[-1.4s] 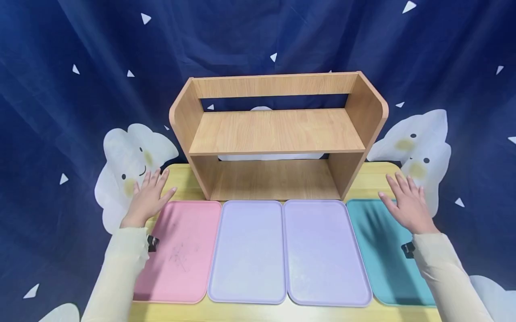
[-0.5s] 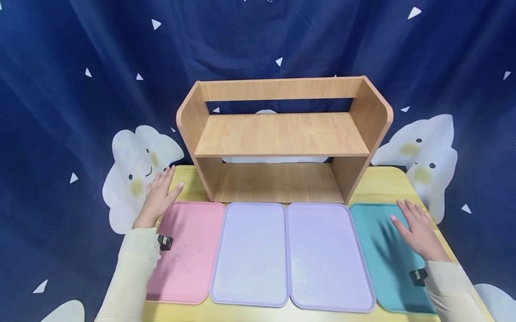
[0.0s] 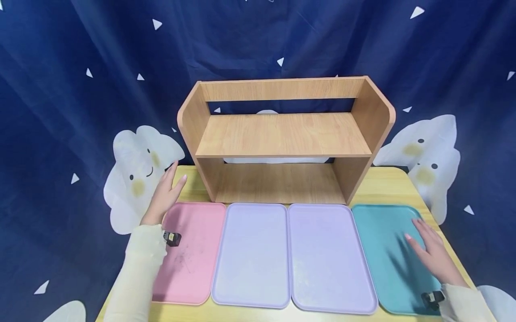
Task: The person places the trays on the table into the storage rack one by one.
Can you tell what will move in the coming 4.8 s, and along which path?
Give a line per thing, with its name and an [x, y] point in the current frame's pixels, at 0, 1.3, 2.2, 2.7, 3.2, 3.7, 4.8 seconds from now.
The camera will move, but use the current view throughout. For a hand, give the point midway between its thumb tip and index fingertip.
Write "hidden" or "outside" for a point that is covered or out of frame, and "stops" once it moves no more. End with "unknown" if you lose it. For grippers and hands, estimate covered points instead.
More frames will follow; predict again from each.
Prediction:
left hand: [178, 167] [182, 130] [184, 121] stops
right hand: [413, 229] [438, 247] [440, 253] [454, 258] [451, 273] [459, 284] unknown

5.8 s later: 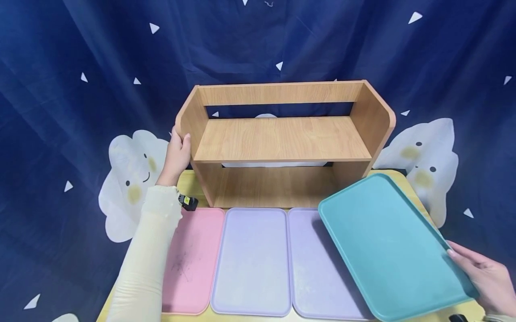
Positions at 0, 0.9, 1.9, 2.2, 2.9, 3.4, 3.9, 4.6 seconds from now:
teal tray: hidden [356, 236] [314, 185] [303, 171] [279, 157] [263, 154] [250, 151] [240, 149]

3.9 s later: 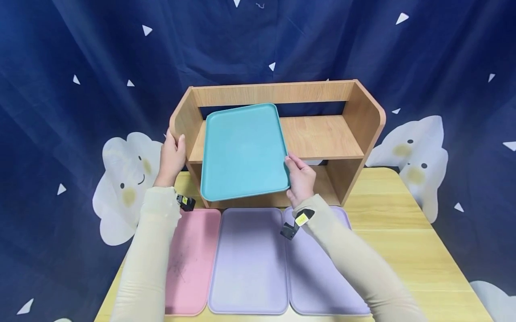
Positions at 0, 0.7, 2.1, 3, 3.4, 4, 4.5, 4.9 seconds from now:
teal tray: [244, 151] [234, 149] [228, 145] stops
right hand: [285, 155] [273, 153] [261, 154] [280, 158] [298, 181] [324, 210] [339, 228] [350, 239]

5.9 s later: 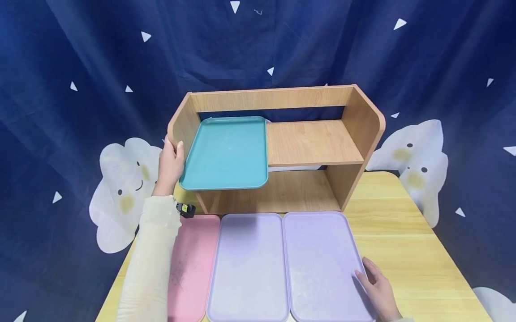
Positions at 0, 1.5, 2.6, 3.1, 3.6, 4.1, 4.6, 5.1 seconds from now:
lavender tray: [326, 264] [329, 264] [334, 257] [337, 251] [346, 237] [344, 214] [334, 191] [328, 169]
right hand: [360, 267] [367, 270] [372, 255] [380, 252] [398, 245] [398, 222] [386, 196] [373, 171]

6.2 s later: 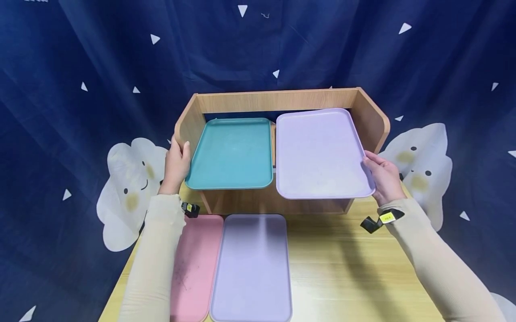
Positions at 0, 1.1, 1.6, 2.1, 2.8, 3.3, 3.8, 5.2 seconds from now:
right hand: [362, 153] [354, 149] [355, 147] [357, 147] [364, 150] [376, 173] [346, 208] [287, 279]

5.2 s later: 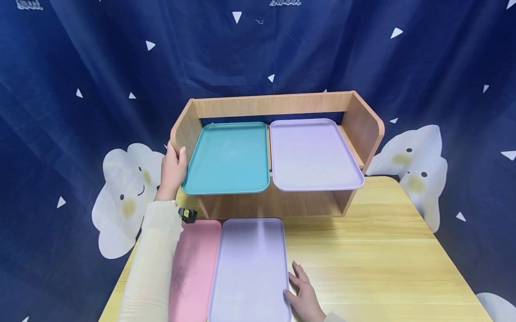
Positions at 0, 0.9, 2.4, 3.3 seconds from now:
lavender tray: [251, 271] [262, 271] [285, 257] [311, 212]
right hand: [285, 284] [297, 274] [325, 253] [347, 222]

